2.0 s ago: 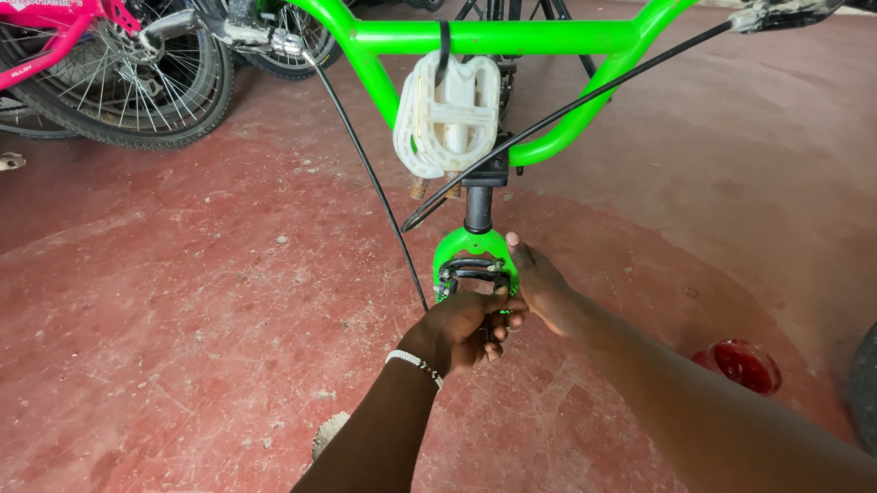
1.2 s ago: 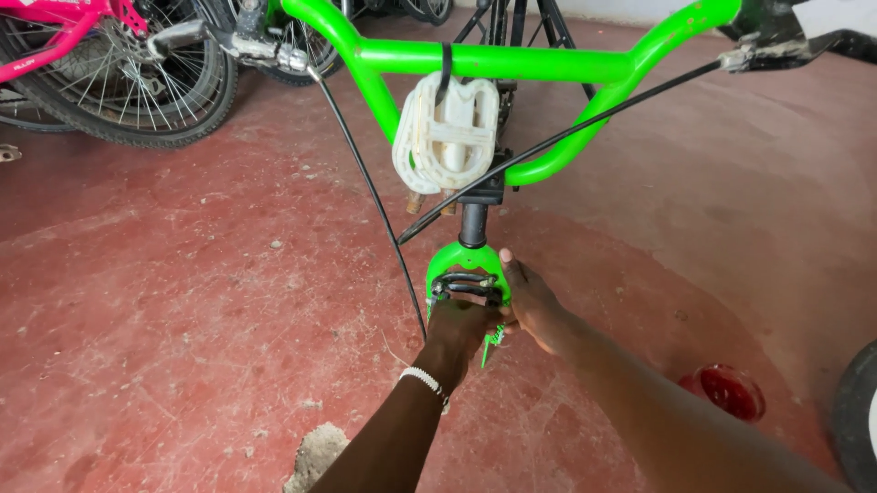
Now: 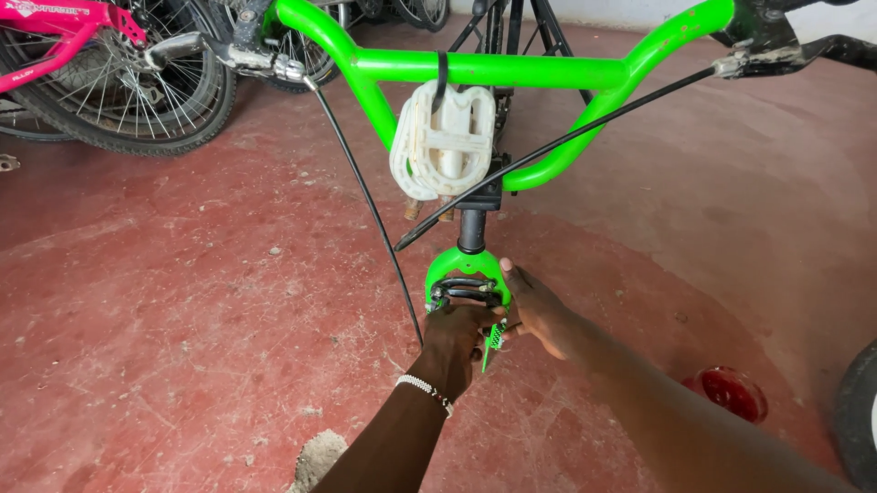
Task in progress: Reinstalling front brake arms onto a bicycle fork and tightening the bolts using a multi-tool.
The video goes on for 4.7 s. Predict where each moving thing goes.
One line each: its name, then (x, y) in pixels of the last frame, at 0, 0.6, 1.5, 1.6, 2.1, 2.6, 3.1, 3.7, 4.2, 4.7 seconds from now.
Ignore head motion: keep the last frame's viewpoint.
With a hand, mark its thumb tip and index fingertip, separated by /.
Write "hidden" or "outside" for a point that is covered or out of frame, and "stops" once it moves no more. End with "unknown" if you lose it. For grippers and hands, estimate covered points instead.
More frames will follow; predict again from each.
left hand: (503, 315)/(487, 312) (498, 311)/(481, 291) (500, 306)/(503, 320) (502, 307)/(497, 321) (510, 308)/(505, 321) (510, 311)/(503, 322) (515, 310)/(496, 317) (503, 314)/(498, 320) (509, 306)/(500, 309) (507, 306)/(505, 294)
right hand: (500, 257)/(505, 268) (481, 273)/(491, 263) (494, 292)/(495, 275) stops

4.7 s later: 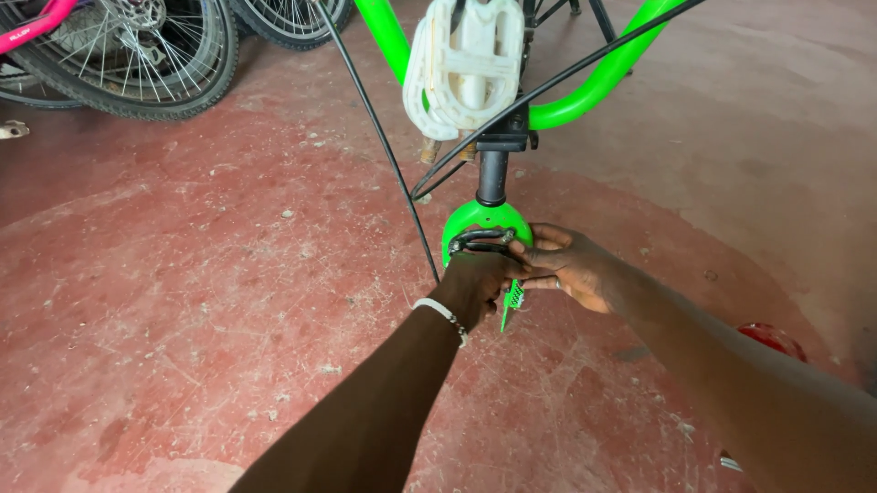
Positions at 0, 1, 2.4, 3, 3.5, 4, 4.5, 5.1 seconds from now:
left hand: (520, 269)/(518, 257) (514, 265)/(513, 255) (516, 270)/(517, 259) (524, 274)/(519, 270) (511, 266)/(513, 266) (492, 295)/(495, 288) (460, 295)/(455, 309) (459, 287)/(447, 302)
right hand: (513, 252)/(512, 232) (512, 248)/(515, 234) (512, 248)/(512, 236) (514, 251)/(511, 240) (513, 250)/(512, 243) (564, 225)/(545, 248) (459, 330)/(449, 311) (444, 320)/(439, 315)

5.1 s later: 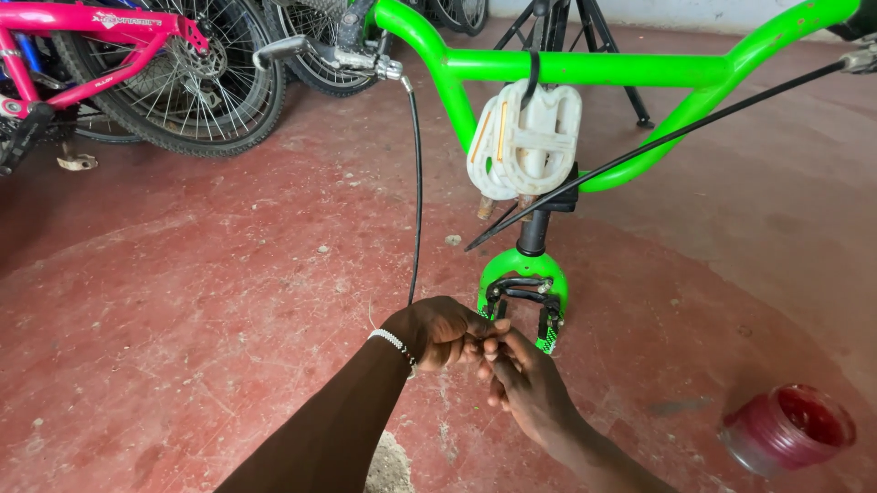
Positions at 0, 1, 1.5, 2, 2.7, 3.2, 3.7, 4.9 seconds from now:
left hand: (502, 325)/(492, 339) (484, 310)/(497, 239) (487, 298)/(506, 254) (465, 292)/(466, 302) (480, 306)/(479, 316) (487, 309)/(490, 314) (497, 303)/(493, 322) (499, 309)/(488, 316)
right hand: (488, 357)/(482, 351) (496, 327)/(485, 343) (495, 323)/(481, 338) (498, 310)/(482, 312) (498, 301)/(475, 313) (509, 304)/(484, 318) (549, 306)/(523, 328) (505, 258)/(527, 255)

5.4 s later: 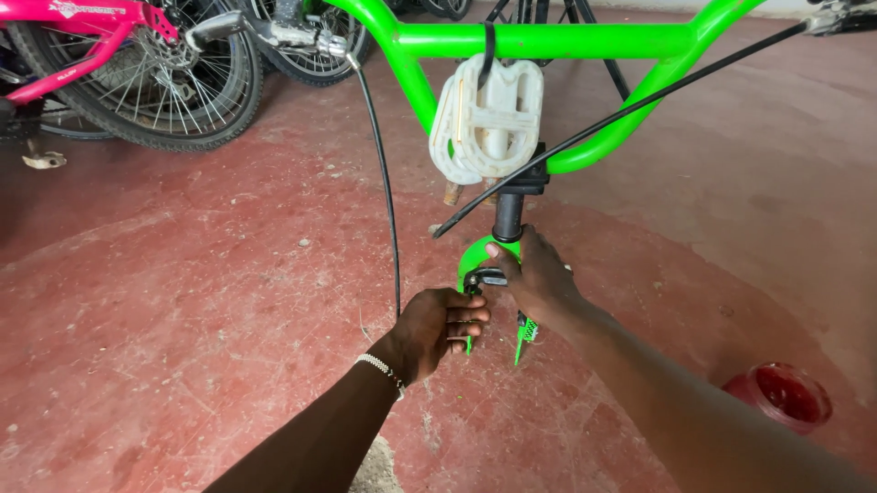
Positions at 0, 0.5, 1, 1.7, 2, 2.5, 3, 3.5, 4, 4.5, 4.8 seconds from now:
left hand: (468, 300)/(485, 303) (472, 290)/(487, 309) (472, 287)/(484, 308) (483, 298)/(470, 311) (472, 290)/(488, 308) (478, 293)/(482, 308) (478, 294)/(479, 308) (474, 294)/(475, 307) (475, 299)/(479, 311) (465, 294)/(474, 309) (469, 298)/(464, 307)

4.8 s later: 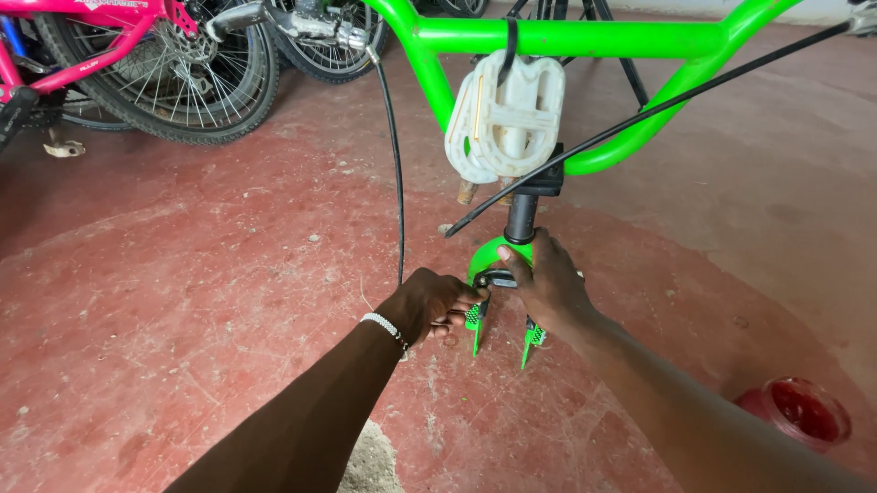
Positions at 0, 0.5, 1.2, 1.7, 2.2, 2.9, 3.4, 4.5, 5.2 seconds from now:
left hand: (479, 299)/(474, 308) (486, 300)/(487, 311) (489, 298)/(483, 308) (492, 302)/(479, 310) (485, 297)/(479, 309) (483, 296)/(494, 305) (481, 298)/(473, 306) (485, 296)/(484, 307) (467, 287)/(473, 301)

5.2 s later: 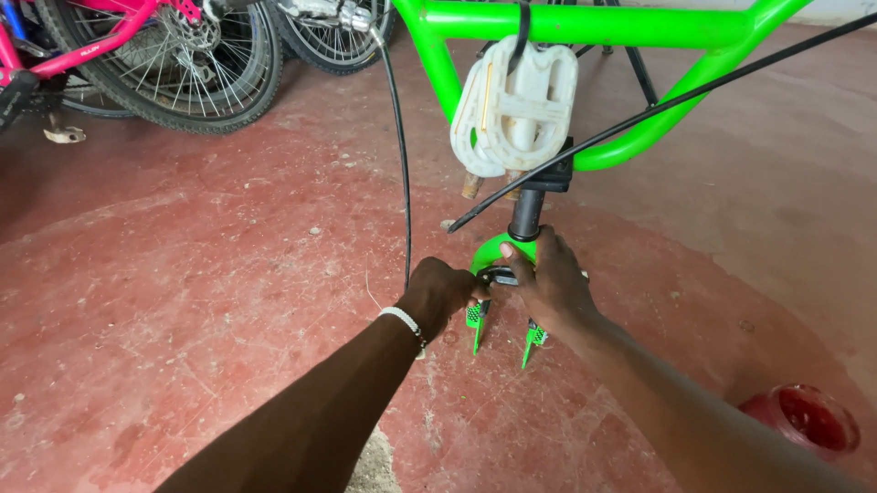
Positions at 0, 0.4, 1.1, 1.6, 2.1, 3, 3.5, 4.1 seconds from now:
folding metal multi-tool: hidden hidden hidden hidden outside outside (609, 423) (557, 390)
left hand: (468, 283)/(474, 297) (480, 292)/(488, 307) (481, 296)/(479, 303) (471, 334)/(476, 339) (784, 462)/(782, 481) (749, 473)/outside (596, 399)/(597, 406) (538, 368)/(537, 377)
right hand: (504, 246)/(530, 241) (502, 248)/(528, 242) (501, 249)/(530, 240) (502, 274)/(530, 247) (798, 452)/(784, 445) outside (617, 443)/(614, 415) (532, 405)/(542, 374)

